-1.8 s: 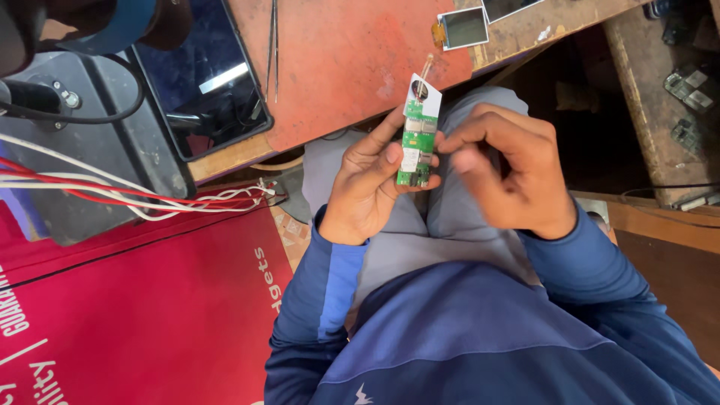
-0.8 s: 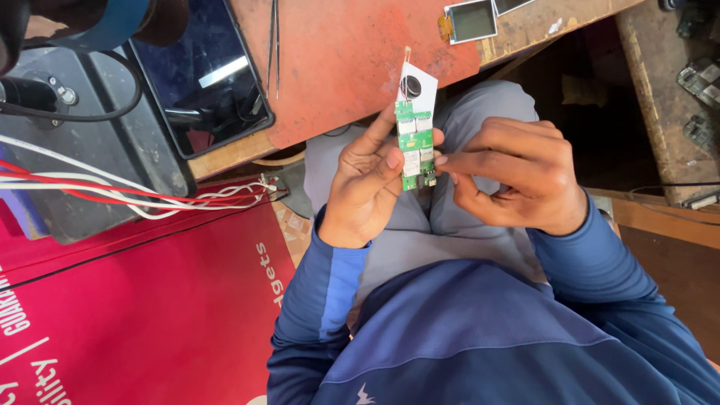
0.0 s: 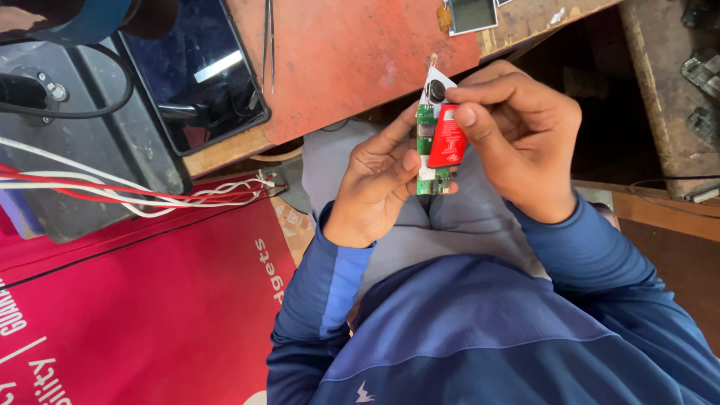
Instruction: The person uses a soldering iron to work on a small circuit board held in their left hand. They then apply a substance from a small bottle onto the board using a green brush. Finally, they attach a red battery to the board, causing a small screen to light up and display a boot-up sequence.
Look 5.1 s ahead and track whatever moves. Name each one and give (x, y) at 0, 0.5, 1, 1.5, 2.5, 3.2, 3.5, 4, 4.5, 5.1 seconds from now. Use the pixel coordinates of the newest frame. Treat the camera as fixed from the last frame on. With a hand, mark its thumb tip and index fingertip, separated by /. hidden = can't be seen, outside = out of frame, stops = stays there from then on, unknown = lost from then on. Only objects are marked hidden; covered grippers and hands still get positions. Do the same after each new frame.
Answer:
green phone circuit board with small screen: (428, 129) (426, 129) (434, 130) (438, 133) (430, 141) (438, 147) (448, 158) (445, 152) (444, 155) (463, 163)
left hand: (413, 156)/(425, 101) (408, 150)/(425, 105) (426, 156)/(430, 104) (428, 154)/(432, 98) (444, 162)/(388, 90) (444, 169)/(411, 91) (451, 182)/(425, 97) (447, 174)/(435, 146) (446, 172)/(433, 159) (460, 185)/(451, 154)
right hand: (461, 107)/(458, 101) (463, 176)/(459, 131) (455, 207)/(462, 148) (455, 204)/(467, 150) (470, 161)/(468, 106) (458, 156)/(456, 140) (461, 153)/(462, 140) (471, 155)/(464, 140) (462, 173)/(461, 156) (479, 162)/(485, 137)

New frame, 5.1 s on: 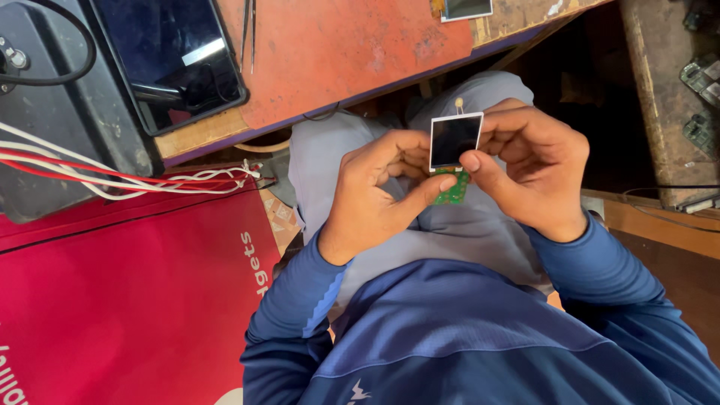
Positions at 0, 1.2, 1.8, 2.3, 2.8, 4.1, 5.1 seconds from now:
green phone circuit board with small screen: (452, 158) (448, 155) (459, 176) (455, 177) stops
red phone battery: hidden (471, 187) (544, 214) (584, 107) (583, 102) (569, 111) (564, 114)
left hand: (448, 180)/(440, 147) (428, 190)/(461, 151) (432, 215)/(475, 177) (423, 216)/(470, 173) (415, 221)/(465, 176) (423, 225)/(464, 180) (425, 226)/(465, 176)
right hand: (469, 157)/(476, 131) (470, 199)/(503, 155) (581, 211)/(585, 176) (631, 102)/(639, 89) (627, 103)/(628, 85) (604, 111)/(612, 93) (597, 112)/(607, 99)

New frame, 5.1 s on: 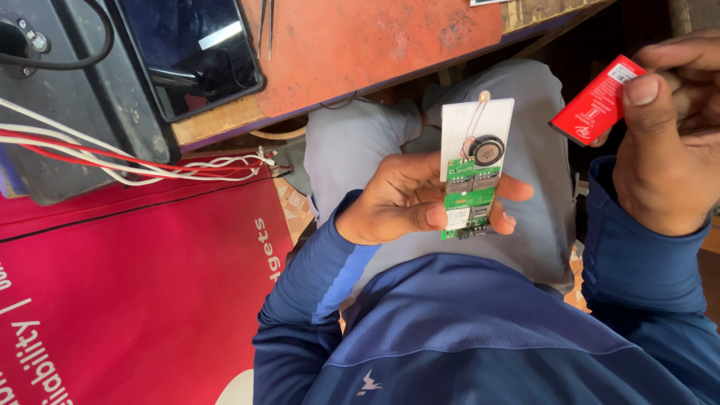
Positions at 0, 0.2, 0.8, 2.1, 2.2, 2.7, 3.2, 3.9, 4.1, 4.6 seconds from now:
green phone circuit board with small screen: (472, 169) (471, 165) (477, 140) (484, 148) (483, 150) (473, 130) (467, 125) (469, 135) (472, 140) (463, 129)
red phone battery: (599, 101) (598, 101) (528, 162) (507, 182) (514, 187) (485, 160) (476, 148) (482, 144) (491, 146) hidden
left hand: (443, 218)/(487, 167) (445, 214)/(487, 165) (463, 176)/(489, 128) (464, 193)/(483, 127) (463, 194)/(482, 130) (466, 173)/(479, 111) (455, 158)/(466, 100) (460, 162)/(452, 84) (465, 166)/(432, 72) (461, 159)/(396, 55)
right hand: (637, 99)/(649, 85) (638, 95)/(650, 83) (559, 150)/(575, 125) (489, 220)/(532, 145) (492, 223)/(547, 149) (481, 207)/(498, 116) (477, 189)/(489, 107) (471, 191)/(484, 105) (472, 190)/(482, 110) (508, 139)/(504, 99)

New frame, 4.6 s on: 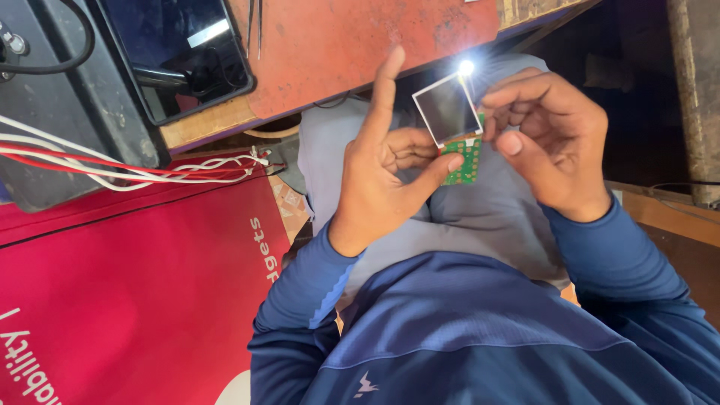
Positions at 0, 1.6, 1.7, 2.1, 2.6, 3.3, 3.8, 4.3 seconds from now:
green phone circuit board with small screen: (454, 130) (360, 91) (367, 88) (381, 69) stops
black metal tweezers: (254, 26) hidden hidden (457, 80) (450, 87) (446, 82) stops
left hand: (453, 160)/(386, 56) (365, 121)/(346, 74) (372, 119)/(357, 75) (385, 93)/(372, 59) (391, 91)/(379, 51) (389, 91)/(376, 57) stops

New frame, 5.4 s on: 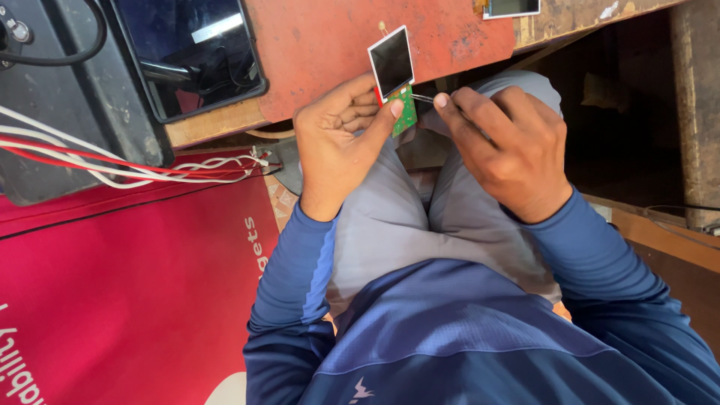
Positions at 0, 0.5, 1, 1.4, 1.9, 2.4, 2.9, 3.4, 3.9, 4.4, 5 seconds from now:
green phone circuit board with small screen: (395, 82) (392, 82) (411, 105) (406, 107) (459, 133) (466, 135) (466, 136) (467, 141) stops
black metal tweezers: (459, 109) (464, 106) (519, 45) hidden hidden hidden hidden hidden hidden hidden hidden
left hand: (396, 105)/(386, 70) (394, 104)/(386, 72) (409, 127)/(405, 93) (405, 129)/(396, 93) (450, 154)/(446, 110) (458, 159)/(457, 121) (465, 164)/(462, 115) (462, 165)/(458, 133) (463, 168)/(460, 137) (462, 168)/(461, 132) (461, 172)/(439, 118)
right hand: (457, 120)/(441, 98) (466, 116)/(451, 96) (518, 58)/(522, 53) unknown

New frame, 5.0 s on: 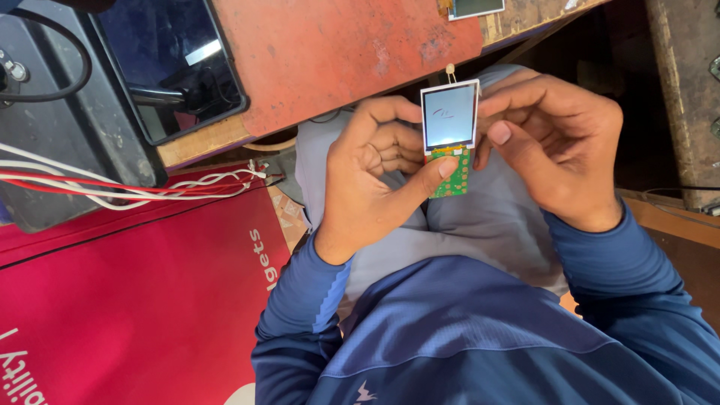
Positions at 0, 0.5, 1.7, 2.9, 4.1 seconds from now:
green phone circuit board with small screen: (450, 139) (447, 137) (453, 139) (433, 113) (440, 125)
left hand: (447, 166)/(419, 114) (444, 161)/(416, 130) (449, 164)/(437, 125) (432, 132)/(416, 109) (440, 143)/(425, 122)
right hand: (495, 122)/(482, 114) (479, 130)/(480, 128) (483, 127)/(480, 116) (475, 94)/(484, 52) (477, 99)/(491, 60)

